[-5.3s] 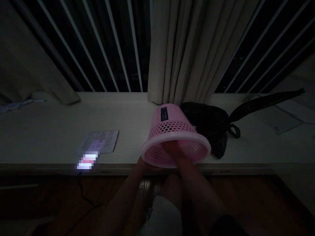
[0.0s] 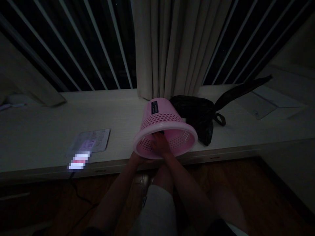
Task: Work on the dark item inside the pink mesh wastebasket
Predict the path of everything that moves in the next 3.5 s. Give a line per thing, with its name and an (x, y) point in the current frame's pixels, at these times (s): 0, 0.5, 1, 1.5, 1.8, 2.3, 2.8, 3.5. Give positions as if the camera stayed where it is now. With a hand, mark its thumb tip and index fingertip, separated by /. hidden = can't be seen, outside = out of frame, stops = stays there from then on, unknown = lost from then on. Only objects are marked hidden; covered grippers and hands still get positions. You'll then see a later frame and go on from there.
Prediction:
right hand: (151, 142)/(151, 133) (151, 143)/(152, 133) (154, 141)/(154, 139) stops

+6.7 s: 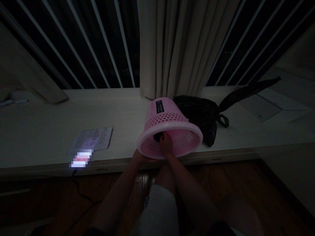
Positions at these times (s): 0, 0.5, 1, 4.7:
small dark cloth: (158, 136) (158, 137) (159, 136) (167, 143)
right hand: (162, 136)/(160, 132) (162, 137)/(158, 135) (161, 134)/(159, 133) (161, 131)/(159, 125)

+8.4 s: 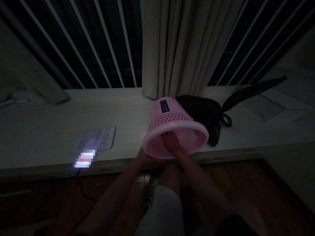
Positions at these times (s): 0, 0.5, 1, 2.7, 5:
right hand: (164, 139)/(162, 134) (164, 139)/(162, 135) (168, 132)/(166, 126) (160, 132)/(159, 127) (160, 139)/(158, 135)

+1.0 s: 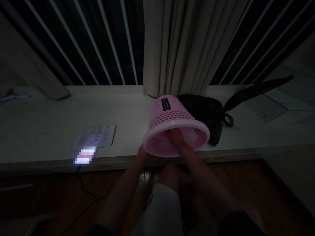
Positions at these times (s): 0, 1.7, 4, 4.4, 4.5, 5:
small dark cloth: (169, 132) hidden (161, 133) stops
right hand: (168, 130)/(167, 125) (161, 130)/(160, 125) (160, 138)/(158, 133) (163, 137)/(162, 133) (162, 137)/(162, 133) (166, 132)/(164, 125)

